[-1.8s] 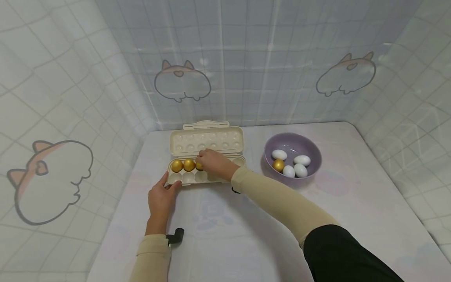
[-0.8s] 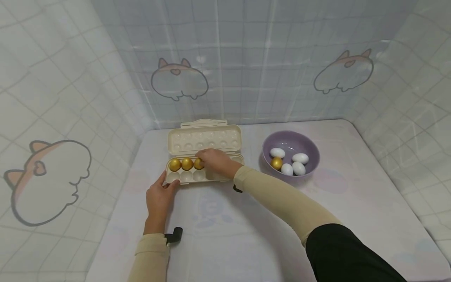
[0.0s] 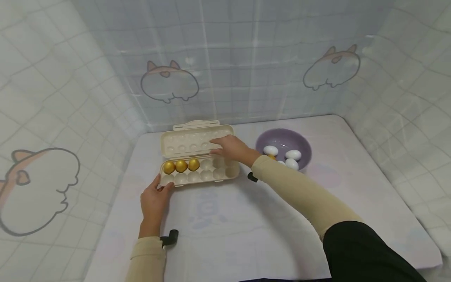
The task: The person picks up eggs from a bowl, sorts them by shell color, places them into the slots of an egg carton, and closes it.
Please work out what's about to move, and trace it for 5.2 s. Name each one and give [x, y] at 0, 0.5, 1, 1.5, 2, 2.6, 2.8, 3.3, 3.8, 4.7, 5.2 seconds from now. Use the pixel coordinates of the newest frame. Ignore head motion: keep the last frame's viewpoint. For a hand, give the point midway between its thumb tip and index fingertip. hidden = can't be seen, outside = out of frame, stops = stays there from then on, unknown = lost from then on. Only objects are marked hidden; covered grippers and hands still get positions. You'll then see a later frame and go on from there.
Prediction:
golden egg: [272, 157] [272, 157] [272, 157] [272, 157] [272, 157] [269, 161] [269, 161] [268, 160] [268, 152] [247, 141] [233, 142]
right hand: [204, 148] [223, 142] [241, 139] [264, 149] [263, 157] [261, 162] [261, 162] [263, 162] [262, 152] [241, 142] [226, 144]

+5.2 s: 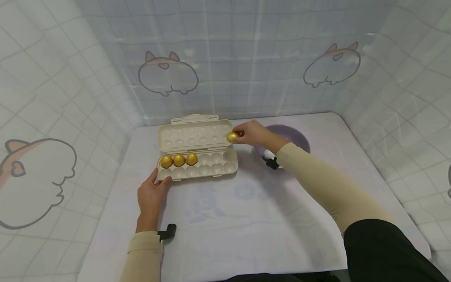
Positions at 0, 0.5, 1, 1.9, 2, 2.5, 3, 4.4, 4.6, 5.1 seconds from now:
golden egg: [233, 137] [224, 140] [211, 146] [204, 157] stops
right hand: [226, 139] [217, 142] [206, 149] [198, 158] [198, 158] [198, 161] [196, 160] [252, 135] [262, 140] [263, 151]

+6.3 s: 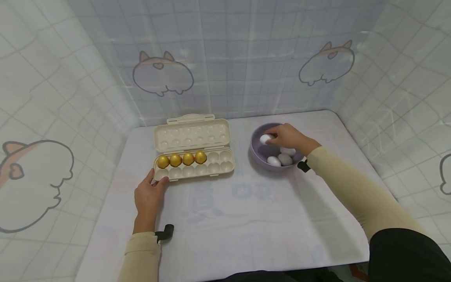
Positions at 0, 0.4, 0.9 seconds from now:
white egg: [266, 139] [259, 132] [235, 135]
right hand: [259, 139] [251, 132] [227, 136]

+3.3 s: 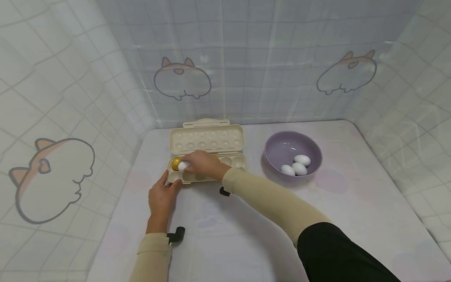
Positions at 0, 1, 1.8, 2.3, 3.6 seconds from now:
white egg: [183, 166] [175, 175] stops
right hand: [175, 168] [170, 175] [171, 173] [173, 172] [256, 133]

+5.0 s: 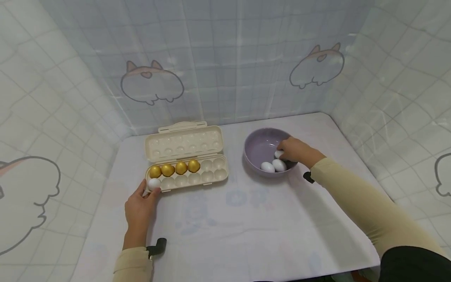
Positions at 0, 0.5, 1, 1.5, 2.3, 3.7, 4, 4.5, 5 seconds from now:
white egg: [280, 154] [280, 153] [277, 145] [265, 140] [242, 138] [198, 154] [191, 160] [180, 167] [172, 175]
right hand: [274, 157] [274, 155] [270, 145] [257, 140] [232, 139] [186, 156] [179, 162] [168, 171] [160, 176]

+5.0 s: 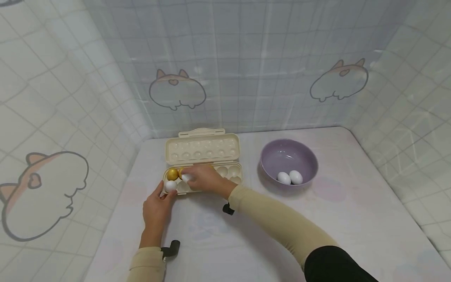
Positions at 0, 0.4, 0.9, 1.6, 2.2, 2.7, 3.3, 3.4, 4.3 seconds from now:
white egg: [187, 178] [182, 182] stops
right hand: [177, 178] [173, 183] [171, 186] [174, 183] [192, 167] [211, 158] [237, 153] [242, 152] [281, 169]

